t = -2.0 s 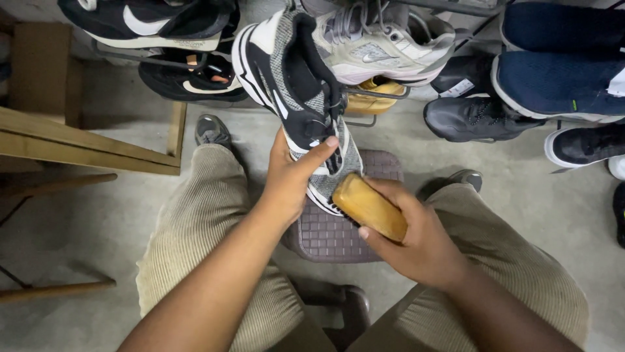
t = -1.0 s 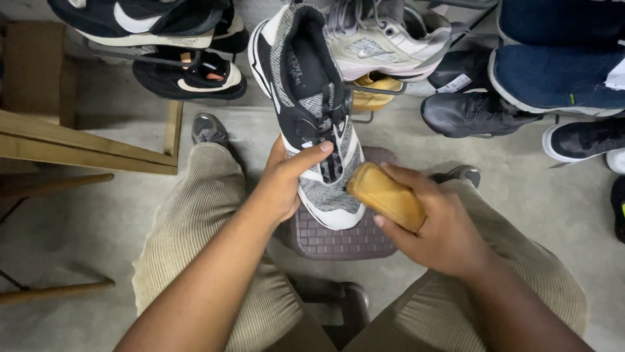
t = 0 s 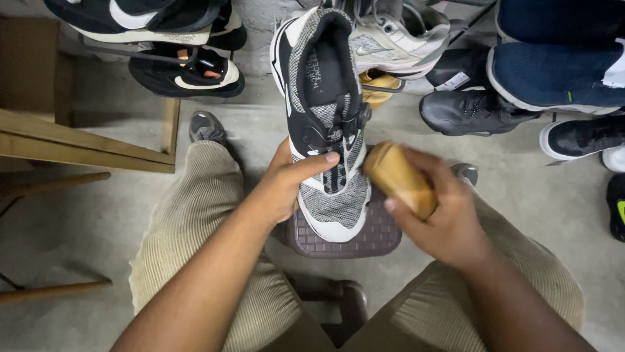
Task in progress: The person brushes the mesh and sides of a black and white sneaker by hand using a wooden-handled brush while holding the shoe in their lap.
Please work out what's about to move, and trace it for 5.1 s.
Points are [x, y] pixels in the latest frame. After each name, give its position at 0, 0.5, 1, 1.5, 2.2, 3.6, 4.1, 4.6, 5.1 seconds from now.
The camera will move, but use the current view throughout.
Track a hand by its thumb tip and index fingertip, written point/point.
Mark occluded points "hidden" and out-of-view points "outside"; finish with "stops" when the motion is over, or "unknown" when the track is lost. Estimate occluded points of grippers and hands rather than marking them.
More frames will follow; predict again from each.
black and white mesh sneaker: [325, 124] [307, 111] [313, 108] [313, 109] [306, 108] [307, 114] [292, 105] [287, 103] [280, 100]
wooden shoe brush: [399, 181] [384, 186] [374, 191] [378, 186] [373, 199] [389, 180] [381, 190] [369, 201] [371, 201]
left hand: [336, 159]/[341, 131] [331, 148]/[319, 114] [344, 147]/[322, 110] [342, 146]/[324, 111] [334, 142]/[317, 109] [334, 144]/[324, 115] [316, 135]/[303, 114] [320, 135]/[302, 104] [313, 129]/[294, 108]
right hand: [388, 205]/[405, 153] [374, 207]/[388, 159] [365, 211]/[373, 167] [369, 205]/[379, 167] [364, 220]/[364, 175] [379, 200]/[392, 155] [372, 213]/[383, 166] [360, 222]/[361, 176] [362, 223]/[363, 173]

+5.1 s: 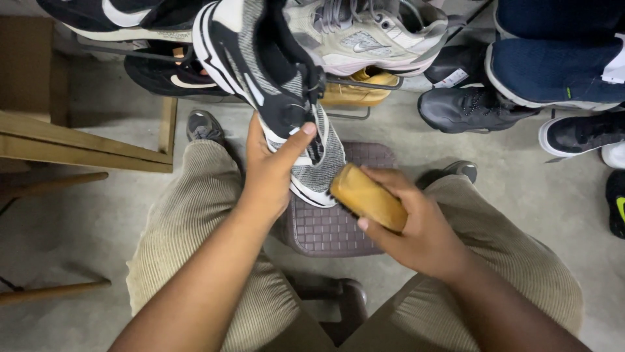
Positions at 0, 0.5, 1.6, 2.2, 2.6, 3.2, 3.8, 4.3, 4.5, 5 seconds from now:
black and white mesh sneaker: [276, 98] [263, 96] [291, 103] [289, 101] [291, 106] [308, 105] [310, 105] [309, 107] [308, 107] [313, 109]
wooden shoe brush: [369, 198] [380, 190] [342, 210] [338, 224] [361, 179] [340, 205] [352, 198] [374, 160] [368, 180] [360, 176]
left hand: [311, 127]/[291, 105] [287, 114]/[275, 93] [312, 126]/[304, 108] [322, 132]/[306, 112] [328, 140]/[303, 103] [338, 144]/[318, 102] [338, 144]/[310, 100] [332, 138]/[299, 97] stops
right hand: [360, 221]/[361, 171] [373, 211]/[381, 165] [370, 201]/[343, 199] [346, 237]/[329, 226] [381, 190]/[367, 163] [371, 207]/[341, 189] [372, 196]/[361, 181] [388, 175]/[381, 143] [381, 185]/[371, 162] [375, 181]/[366, 157]

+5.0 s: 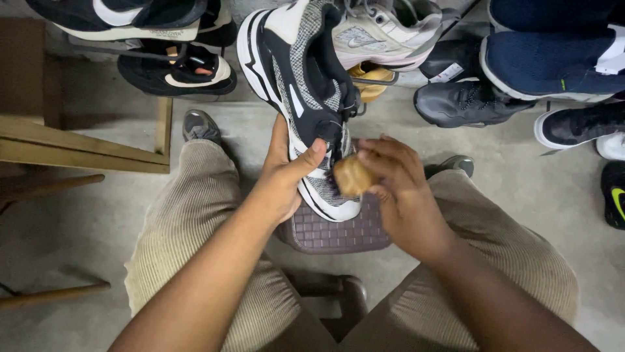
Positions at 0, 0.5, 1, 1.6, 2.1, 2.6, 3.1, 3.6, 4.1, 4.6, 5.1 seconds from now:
black and white mesh sneaker: [306, 108] [301, 104] [299, 101] [297, 104] [284, 100] [275, 101] [277, 102] [278, 99] [279, 100] [303, 103] [300, 105]
wooden shoe brush: [354, 175] [346, 206] [364, 167] [345, 195] [354, 199] [373, 170] [344, 216] [385, 176] [362, 186] [342, 220] [373, 167]
left hand: [323, 139]/[293, 100] [316, 131]/[299, 100] [311, 136]/[296, 97] [315, 140]/[294, 97] [300, 129]/[286, 92] [268, 118]/[283, 90] [269, 113]/[286, 92] [271, 112]/[289, 93] [278, 116]/[284, 92] [315, 130]/[304, 103] [307, 134]/[297, 103]
right hand: [369, 179]/[360, 155] [360, 206]/[339, 205] [394, 187]/[368, 153] [375, 194]/[349, 181] [394, 193]/[356, 193] [396, 179]/[382, 155] [355, 218]/[333, 219] [396, 168]/[386, 170] [386, 177]/[360, 175] [354, 224]/[338, 224] [393, 176]/[382, 151]

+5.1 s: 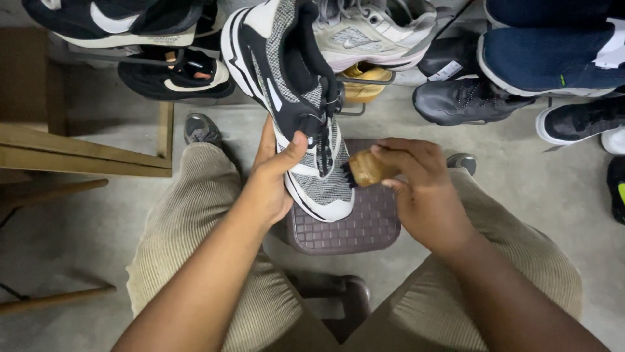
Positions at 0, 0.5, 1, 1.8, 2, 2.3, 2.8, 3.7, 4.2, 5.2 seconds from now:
black and white mesh sneaker: [295, 107] [305, 107] [290, 108] [290, 107] [292, 106] [305, 110] [292, 108] [298, 110] [298, 111] [356, 153]
wooden shoe brush: [369, 167] [337, 202] [365, 177] [370, 161] [349, 200] [334, 212] [373, 163] [369, 170] [355, 180] [404, 152]
left hand: [302, 136]/[293, 104] [317, 143]/[300, 108] [293, 130]/[297, 105] [303, 138]/[294, 105] [309, 136]/[297, 103] [322, 146]/[310, 109] [300, 138]/[291, 103] [304, 145]/[297, 107] [308, 148]/[296, 108] [327, 167]/[347, 160]
right hand: [389, 176]/[377, 151] [360, 196]/[339, 189] [388, 175]/[372, 168] [399, 172]/[377, 147] [377, 187]/[353, 193] [376, 198]/[332, 203] [391, 170]/[382, 146] [393, 171]/[380, 156] [393, 182]/[362, 163] [390, 200]/[383, 149]

